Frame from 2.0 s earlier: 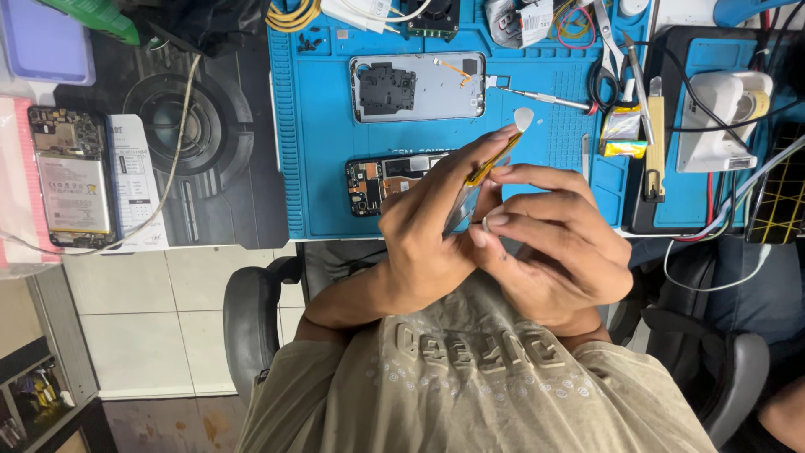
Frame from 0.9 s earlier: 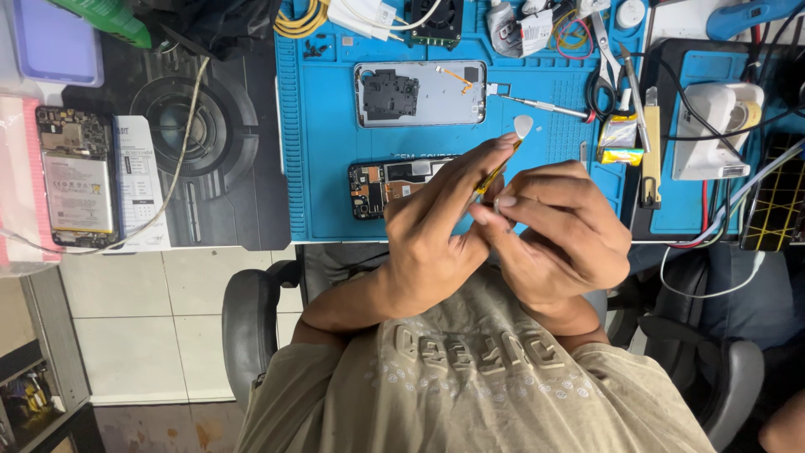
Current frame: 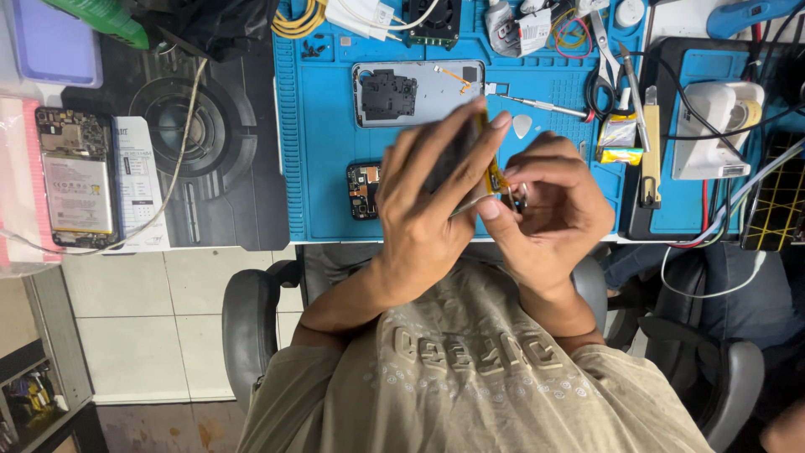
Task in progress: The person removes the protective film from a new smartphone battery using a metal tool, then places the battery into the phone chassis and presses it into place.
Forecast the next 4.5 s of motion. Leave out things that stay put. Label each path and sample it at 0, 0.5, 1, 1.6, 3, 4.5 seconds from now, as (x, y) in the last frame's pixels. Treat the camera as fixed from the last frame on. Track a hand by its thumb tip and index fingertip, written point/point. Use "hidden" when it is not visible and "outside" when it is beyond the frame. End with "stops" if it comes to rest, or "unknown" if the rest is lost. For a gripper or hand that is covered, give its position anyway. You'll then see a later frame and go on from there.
silver phone battery with yellow tape: (460, 164) (480, 182) (477, 159) (499, 153) (549, 140) (638, 231)
curved metal tweezers: (518, 199) (588, 232) (606, 198) (598, 185) (590, 163) (670, 270)
left hand: (484, 167)/(500, 121) (493, 178)/(519, 149) (503, 181)/(537, 122) (515, 170)/(522, 101) (553, 158)/(582, 108) (642, 241)/(683, 206)
right hand: (486, 202)/(513, 178) (525, 213)/(544, 200) (538, 192)/(553, 184) (541, 159)/(557, 144) (570, 157)/(583, 150) (664, 244)/(676, 240)

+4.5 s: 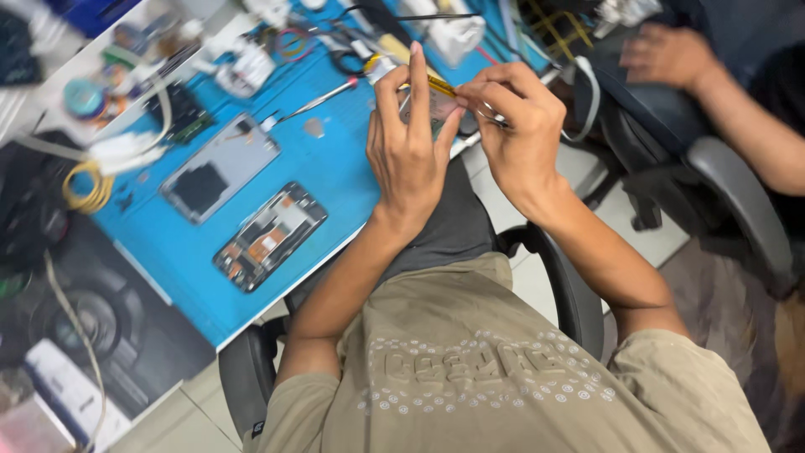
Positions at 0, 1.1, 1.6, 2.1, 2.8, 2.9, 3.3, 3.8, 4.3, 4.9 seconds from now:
silver phone battery with yellow tape: (430, 106) (146, 141) (169, 138) (167, 144) (146, 148) (144, 148) (154, 145) (308, 99) (420, 123) (431, 145)
curved metal tweezers: (494, 116) hidden (212, 99) (215, 99) (208, 120) (205, 120) (211, 118) (354, 89) (466, 67) (481, 95)
left hand: (459, 113)/(415, 47) (194, 119)/(40, 91) (194, 126)/(121, 99) (193, 130)/(106, 101) (181, 133)/(93, 103) (179, 134)/(90, 103) (186, 132)/(96, 101) (310, 103)/(294, 62) (415, 116)/(422, 102) (425, 131)/(438, 118)
right hand: (471, 98)/(463, 84) (198, 99)/(170, 92) (197, 106)/(171, 99) (179, 138)/(145, 108) (167, 125)/(134, 106) (166, 125)/(128, 107) (179, 122)/(154, 108) (328, 55)/(317, 46) (443, 89)/(442, 81) (450, 115)/(450, 105)

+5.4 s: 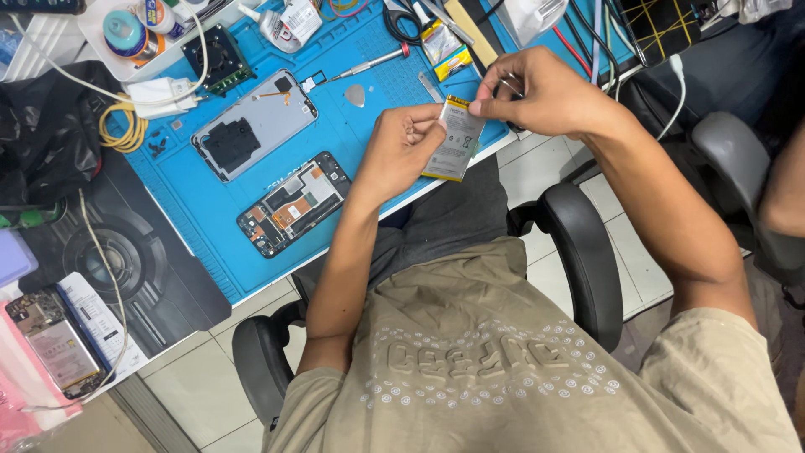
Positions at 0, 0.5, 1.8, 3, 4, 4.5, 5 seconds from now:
silver phone battery with yellow tape: (453, 140) (448, 130) (438, 125) (437, 125) (425, 119) stops
curved metal tweezers: (509, 86) (505, 87) (498, 75) (486, 83) (490, 86) (484, 90) (493, 83)
left hand: (445, 122)/(463, 110) (456, 115)/(455, 108) (441, 108)/(443, 104) (448, 111)/(446, 109) (436, 111)/(436, 106) (445, 116)/(443, 109) (439, 112)/(434, 104)
right hand: (474, 114)/(482, 108) (475, 109)/(476, 106) (462, 96)/(455, 74) (462, 106)/(462, 100) (446, 109)/(453, 98) (460, 112)/(460, 109) (457, 105)/(461, 91)

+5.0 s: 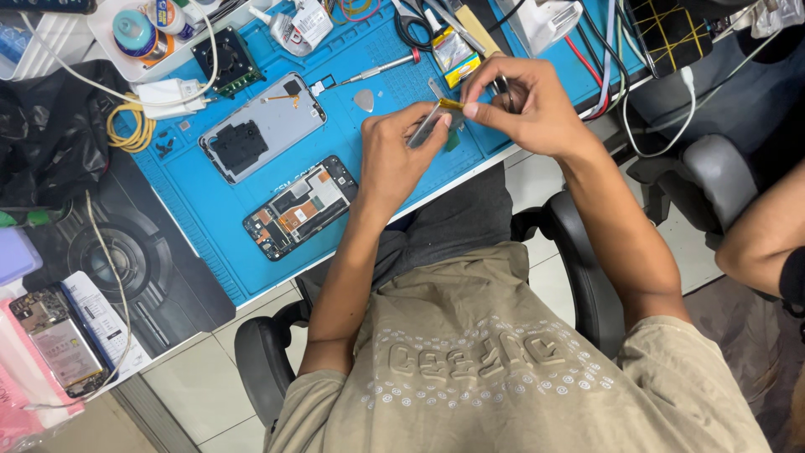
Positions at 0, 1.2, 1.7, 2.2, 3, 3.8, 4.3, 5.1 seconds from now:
silver phone battery with yellow tape: (431, 127) (434, 125) (439, 125) (437, 126) (438, 139) (423, 175) (417, 174) (422, 182)
curved metal tweezers: (503, 92) (495, 89) (494, 87) (513, 95) (520, 111) (511, 150) (476, 170) (476, 173)
left hand: (448, 120)/(444, 112) (451, 120)/(448, 111) (455, 120)/(449, 110) (452, 121)/(448, 112) (447, 133)/(447, 99) (457, 177)/(439, 162) (461, 187)/(445, 168) (465, 193)/(445, 173)
right hand: (466, 113)/(471, 99) (454, 112)/(457, 108) (460, 99)/(457, 100) (463, 117)/(470, 96) (469, 111)/(477, 68) (484, 157)/(485, 107) (471, 172)/(476, 157) (482, 179)/(482, 166)

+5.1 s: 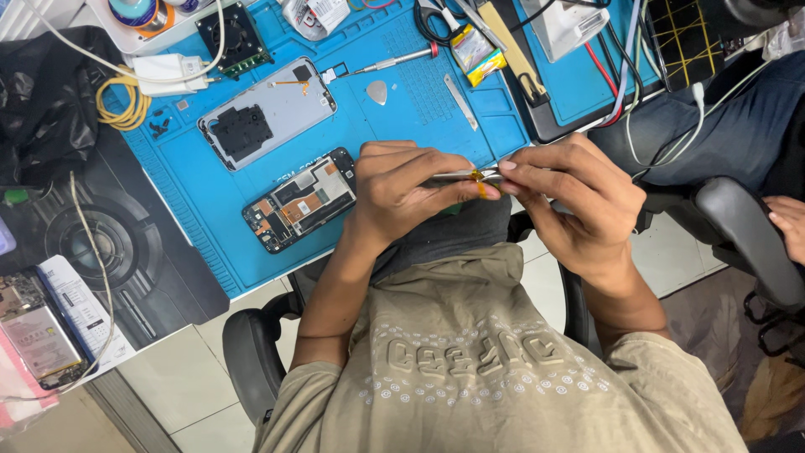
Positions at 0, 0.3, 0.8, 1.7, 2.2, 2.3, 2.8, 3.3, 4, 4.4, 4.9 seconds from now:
silver phone battery with yellow tape: (445, 179) (448, 176) (450, 163) (450, 161) (453, 169) (454, 168) (451, 163) (438, 158) (436, 157) (435, 155) (431, 154)
curved metal tweezers: (502, 172) (503, 176) (506, 166) (506, 170) (507, 178) (508, 178) (505, 165) (502, 152) (497, 149) (494, 146) (492, 143)
left hand: (488, 192)/(468, 171) (485, 191)/(465, 174) (484, 173)/(455, 161) (482, 171)/(456, 162) (487, 181)/(462, 170) (489, 180)/(463, 167) (487, 175)/(463, 157) (482, 165)/(470, 155) (476, 165)/(467, 151) (469, 162)/(462, 153) (469, 162)/(460, 151)
right hand: (506, 179)/(510, 166) (510, 178)/(509, 165) (516, 171)/(509, 157) (515, 173)/(510, 162) (518, 178)/(513, 168) (519, 178)/(511, 171) (518, 169)/(509, 162) (513, 156)/(503, 155) (509, 152)/(497, 150) (506, 149)/(495, 149) (502, 146)/(494, 142)

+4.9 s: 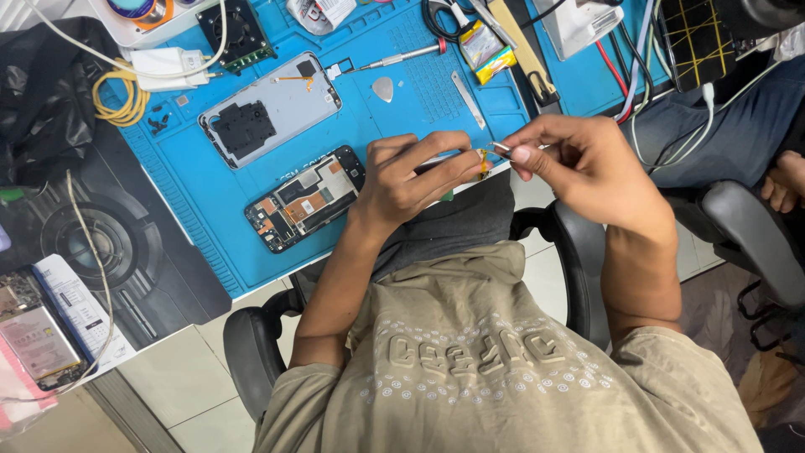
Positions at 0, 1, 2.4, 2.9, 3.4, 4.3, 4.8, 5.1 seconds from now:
silver phone battery with yellow tape: (444, 160) (437, 158) (436, 163) (446, 166) (445, 165) (484, 166) (526, 196) (534, 201)
curved metal tweezers: (506, 150) (504, 149) (540, 146) (537, 147) (532, 135) (555, 135) (579, 187) (590, 196)
left hand: (482, 169)/(474, 159) (473, 164)/(466, 157) (470, 166)/(461, 158) (463, 173)/(477, 164) (463, 168)/(481, 158) (503, 179)/(516, 168) (555, 218)/(563, 208) (562, 227)/(568, 217)
right hand: (516, 154)/(508, 149) (510, 156)/(511, 152) (488, 163)/(492, 144) (497, 169)/(498, 167) (498, 163)/(499, 161) (529, 158)/(526, 160) (563, 201)/(556, 209) (572, 213)/(564, 218)

